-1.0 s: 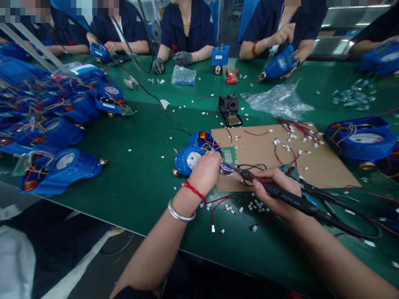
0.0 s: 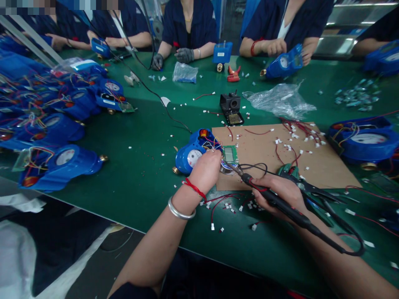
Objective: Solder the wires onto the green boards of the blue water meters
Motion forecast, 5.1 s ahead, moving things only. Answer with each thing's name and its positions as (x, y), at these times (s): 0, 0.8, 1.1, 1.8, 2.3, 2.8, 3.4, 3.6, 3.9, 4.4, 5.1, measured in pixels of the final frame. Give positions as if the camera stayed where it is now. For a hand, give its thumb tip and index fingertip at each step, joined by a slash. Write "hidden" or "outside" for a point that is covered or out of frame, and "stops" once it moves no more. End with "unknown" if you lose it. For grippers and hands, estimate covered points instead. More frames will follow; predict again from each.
black soldering iron: (274, 199) (286, 194) (289, 191) (279, 196) (273, 198) (286, 197) (288, 195) (288, 194) (290, 192) (284, 191) (280, 189)
right hand: (255, 193)/(252, 185) (267, 189)/(269, 180) (270, 187)/(273, 177) (259, 189)/(258, 181) (254, 190)/(253, 182) (265, 190)/(268, 182) (268, 188)/(271, 179) (268, 187)/(271, 178) (269, 188)/(272, 177) (263, 185)/(264, 177) (260, 184)/(260, 177)

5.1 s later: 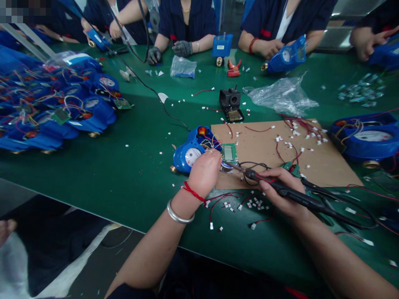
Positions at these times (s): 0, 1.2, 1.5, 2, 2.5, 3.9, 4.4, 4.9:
black soldering iron: (281, 189) (286, 188) (290, 186) (282, 102) (246, 105) stops
blue water meter: (192, 151) (192, 151) (192, 151) (192, 151) (196, 153) (199, 157) (202, 164) (177, 177)
green circuit board with display: (229, 152) (229, 152) (229, 152) (229, 152) (229, 152) hidden hidden (202, 156)
left hand: (220, 159)/(222, 161) (219, 159)/(221, 161) (220, 159)/(222, 161) (219, 160)/(223, 163) (179, 150)/(174, 137) (197, 160)/(188, 148) (196, 171)/(185, 158) (163, 187)/(163, 173)
right hand: (260, 184)/(260, 177) (265, 182)/(265, 174) (269, 180)/(270, 172) (262, 101)/(262, 99) (230, 118)/(229, 115) unknown

